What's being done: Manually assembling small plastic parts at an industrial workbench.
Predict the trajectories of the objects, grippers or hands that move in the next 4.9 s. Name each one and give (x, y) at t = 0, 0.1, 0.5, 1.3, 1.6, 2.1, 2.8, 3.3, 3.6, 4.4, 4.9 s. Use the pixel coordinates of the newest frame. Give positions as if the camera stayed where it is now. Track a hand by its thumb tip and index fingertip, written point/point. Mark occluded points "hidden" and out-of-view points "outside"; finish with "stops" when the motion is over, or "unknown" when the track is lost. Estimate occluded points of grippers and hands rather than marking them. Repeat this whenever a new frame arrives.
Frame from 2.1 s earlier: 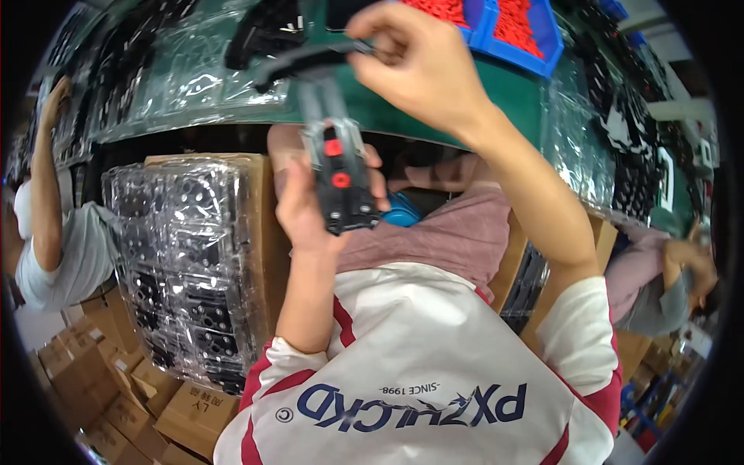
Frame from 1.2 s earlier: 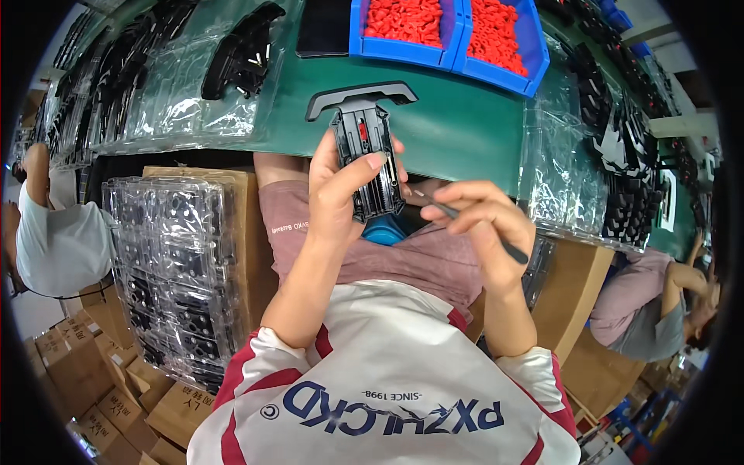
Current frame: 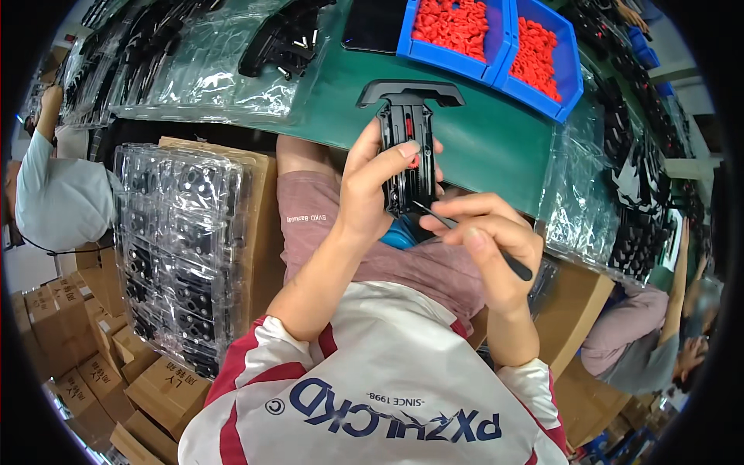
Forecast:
black phone holder body: (409, 157) (414, 156) (415, 156) (419, 149) (453, 166) (406, 127) (403, 144) (437, 144) (449, 156) (412, 102) (479, 153)
black T-shaped upper clamp arm: (409, 93) (416, 93) (418, 87) (431, 85) (469, 110) (418, 82) (390, 84) (433, 81) (451, 92) (463, 56) (481, 110)
thin black hand tool: (482, 243) (470, 238) (462, 252) (535, 254) hidden hidden hidden hidden hidden hidden hidden
black slotted lower clamp arm: hidden hidden hidden hidden (626, 112) hidden hidden (434, 210) (443, 215) (444, 165) (468, 193)
left hand: (412, 154)/(414, 119) (419, 158)/(421, 122) (421, 153)/(429, 119) (434, 154)/(437, 115) (453, 169)/(461, 133) (419, 138)/(425, 109) (407, 167)/(385, 100) (437, 172)/(420, 108) (441, 178)/(429, 121) (463, 121)/(460, 98) (472, 140)/(473, 115)
right hand: (464, 230)/(446, 233) (451, 223)/(429, 226) (444, 242)/(428, 244) (506, 231)/(487, 211) (631, 127)/(628, 102) (592, 111)/(595, 102) (415, 231)/(404, 201) (461, 228)/(459, 206) (464, 238)/(461, 223) (535, 270)/(545, 263) (500, 299)/(510, 302)

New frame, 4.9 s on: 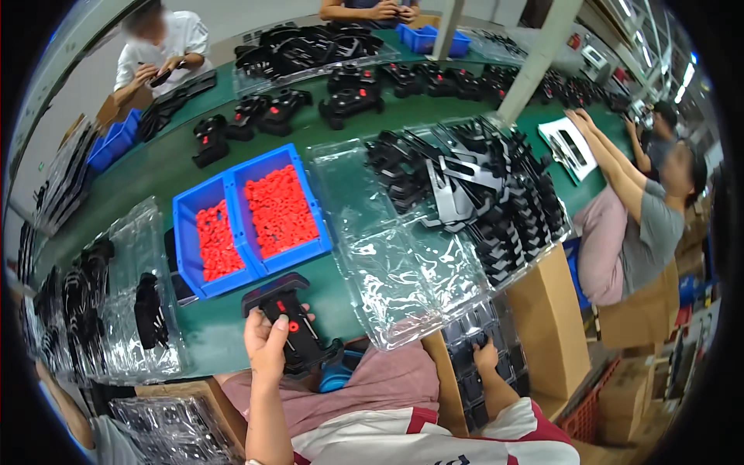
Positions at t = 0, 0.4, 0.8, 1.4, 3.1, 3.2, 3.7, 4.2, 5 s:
black phone holder body: (292, 325) (315, 321) (341, 316) (360, 370) (322, 361) (312, 348) (198, 144) stops
black T-shaped upper clamp arm: (276, 292) (287, 294) (292, 301) (310, 353) (253, 363) (223, 365) hidden hidden hidden
black slotted lower clamp arm: (308, 355) (315, 354) (317, 364) (335, 423) (305, 403) (291, 390) hidden hidden hidden
dark gray cover plate: hidden (491, 340) (540, 304) (327, 392) (281, 383) (259, 376) hidden hidden hidden
left hand: (282, 320)/(275, 298) (290, 325)/(284, 301) (300, 334)/(288, 306) (316, 382)/(308, 365) (255, 381)/(261, 353) (234, 382)/(236, 346) (322, 378)/(320, 360) (329, 373)/(325, 364) (311, 361)/(314, 355)
right hand: (476, 347)/(488, 339) (486, 345)/(494, 345) (551, 305)/(548, 302) (333, 386)/(312, 372) (318, 404)/(309, 383) (304, 404)/(293, 374) (146, 259)/(145, 243) (215, 240)/(220, 235) (254, 302)/(252, 299)

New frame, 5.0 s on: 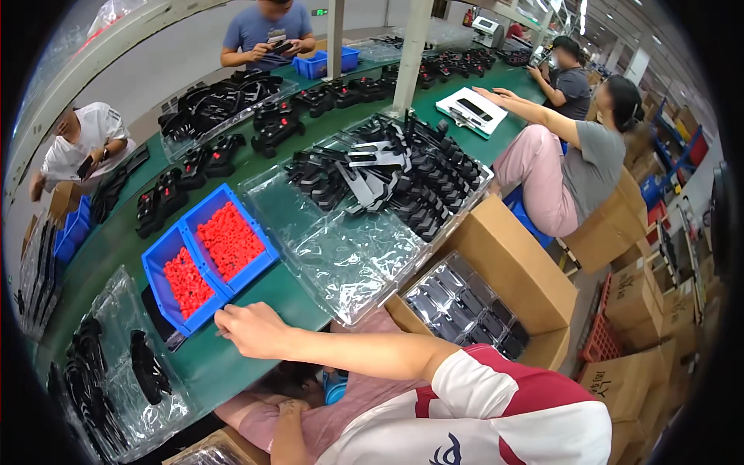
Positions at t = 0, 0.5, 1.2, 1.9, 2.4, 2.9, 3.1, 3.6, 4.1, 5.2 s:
black phone holder body: hidden hidden hidden hidden hidden hidden hidden hidden (239, 405) (227, 344)
small red gear: hidden hidden hidden hidden hidden hidden hidden hidden (234, 351) (212, 332)
left hand: (311, 384)/(313, 379) (324, 371)/(325, 362) (320, 374)/(307, 368) (316, 371)/(310, 367) (298, 412)/(292, 404) outside (183, 421)/(177, 412) (176, 460)/(182, 447) (218, 412)/(226, 387) (209, 348)/(211, 318)
right hand: (231, 327)/(229, 325) (232, 325)/(233, 319) (232, 330)/(235, 327) (231, 331)/(236, 329) (242, 322)/(242, 317) (240, 345)/(237, 339) (229, 337)/(232, 332) (230, 338)/(230, 333) (235, 357)/(232, 352) (236, 252)/(237, 251)

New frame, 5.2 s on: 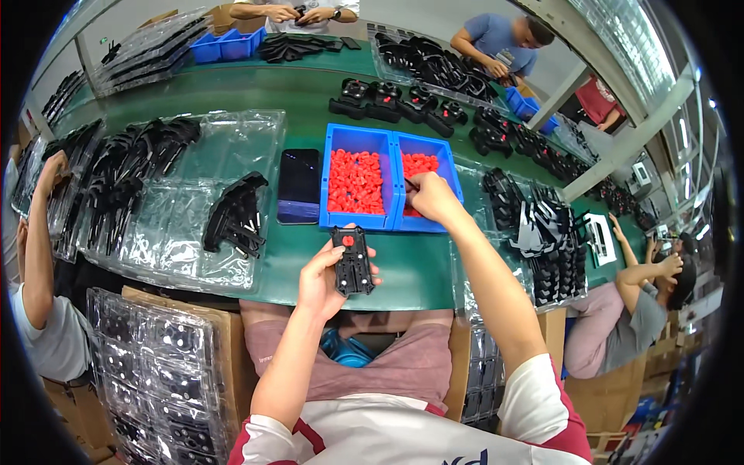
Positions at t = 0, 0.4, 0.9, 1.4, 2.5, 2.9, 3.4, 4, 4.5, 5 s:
thin black hand tool: (413, 186) hidden hidden hidden hidden (393, 283) (445, 308) (398, 344) (398, 328) (404, 335)
black phone holder body: (352, 260) (338, 263) (335, 291) (298, 323) (313, 330) (342, 321) (334, 303) (324, 297) (325, 292) (346, 292)
small red gear: (348, 241) (335, 244) (312, 273) (290, 302) (311, 331) (343, 322) (334, 304) (326, 297) (336, 295) (347, 293)
small red latch piece: hidden (414, 182) (338, 265) hidden hidden (342, 294) (324, 279) (311, 275) (318, 270) (341, 267)
black T-shaped upper clamp arm: hidden hidden hidden hidden (313, 289) (341, 272) (320, 255) (303, 251) (311, 246) (338, 242)
left hand: (336, 251)/(352, 227) (325, 256)/(344, 232) (332, 271)/(335, 242) (292, 317)/(294, 279) (291, 307)/(319, 291) (339, 304)/(353, 289) (326, 289)/(334, 272) (320, 286)/(317, 271) (321, 279)/(318, 262) (343, 278)/(348, 262)
right hand: (412, 197)/(408, 196) (414, 189)/(410, 188) (349, 283)/(347, 281) (277, 249)/(272, 240) (338, 281)/(333, 269) (371, 279)/(367, 268) (436, 290)/(420, 314) (377, 345)/(374, 344) (373, 330)/(366, 331) (384, 339)/(377, 342)

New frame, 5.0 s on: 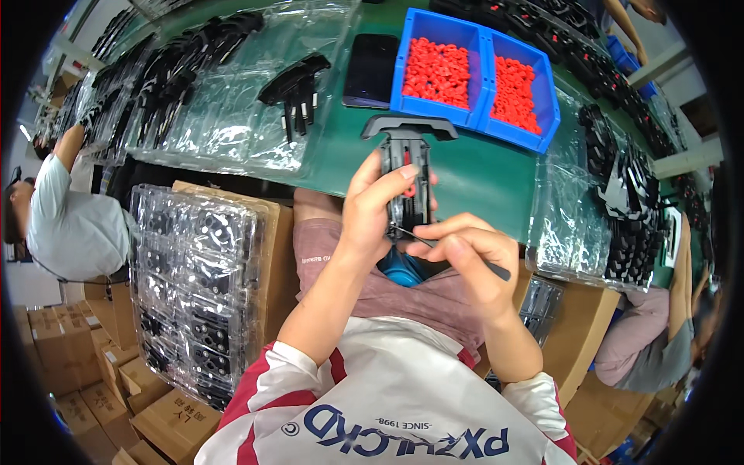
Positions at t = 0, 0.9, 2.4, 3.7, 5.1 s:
black phone holder body: (408, 188) (400, 191) (445, 203) (476, 221) (475, 221)
small red gear: (409, 189) hidden (445, 201) (475, 220) (475, 219)
small red latch piece: (407, 157) (396, 163) (443, 173) (479, 195) hidden
black T-shaped upper clamp arm: (408, 127) (397, 133) (440, 144) (483, 167) (492, 164)
black slotted lower clamp arm: hidden hidden (456, 253) (475, 269) (484, 269)
left hand: (408, 170)/(417, 153) (401, 183)/(406, 152) (451, 216)/(448, 166) (476, 242)/(480, 188) (485, 194)/(483, 190)
right hand: (440, 254)/(431, 256) (590, 213)/(588, 186) (480, 271)/(486, 262) (489, 292)/(497, 281) (498, 310)/(517, 290)

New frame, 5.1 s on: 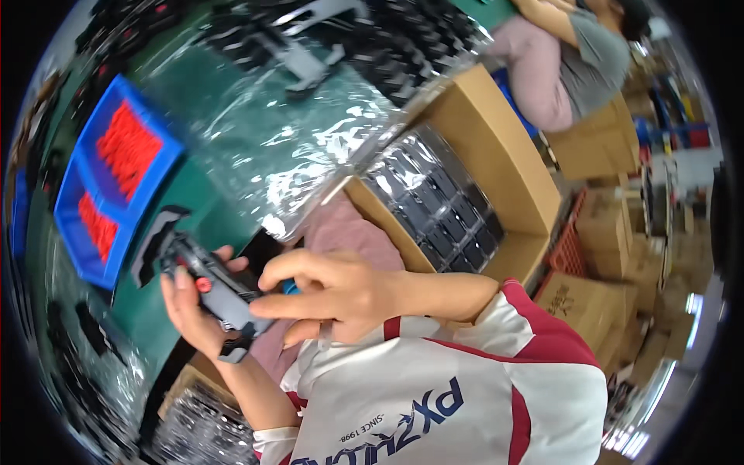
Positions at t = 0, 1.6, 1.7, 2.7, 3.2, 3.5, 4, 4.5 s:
black phone holder body: (207, 284) (188, 259) (187, 260) (203, 255) (211, 269) (250, 306) (248, 314) (255, 320)
small red gear: (203, 284) (186, 259) (185, 260) (203, 255) (210, 269) hidden hidden hidden
black T-shaped upper clamp arm: (158, 242) (147, 230) (146, 229) (169, 219) (177, 228) (210, 271) (209, 286) (215, 293)
black slotted lower clamp arm: (238, 322) (222, 283) (219, 285) (235, 286) (243, 299) (283, 346) (282, 349) (289, 355)
dark gray cover plate: hidden (452, 103) (440, 79) outside (342, 263) (251, 307) (249, 316) (256, 322)
left hand: (178, 272)/(186, 252) (187, 253)/(178, 220) (184, 257)/(174, 224) (189, 258)/(168, 229) (202, 268)/(179, 238) (233, 302)/(208, 276) (236, 325)/(213, 296) (250, 325)/(221, 291)
right hand: (292, 328)/(270, 310) (481, 110)/(489, 80) (460, 78)/(457, 41) outside (336, 249)/(324, 251) (252, 298)/(231, 297) (251, 308)/(221, 303) (256, 312)/(234, 303)

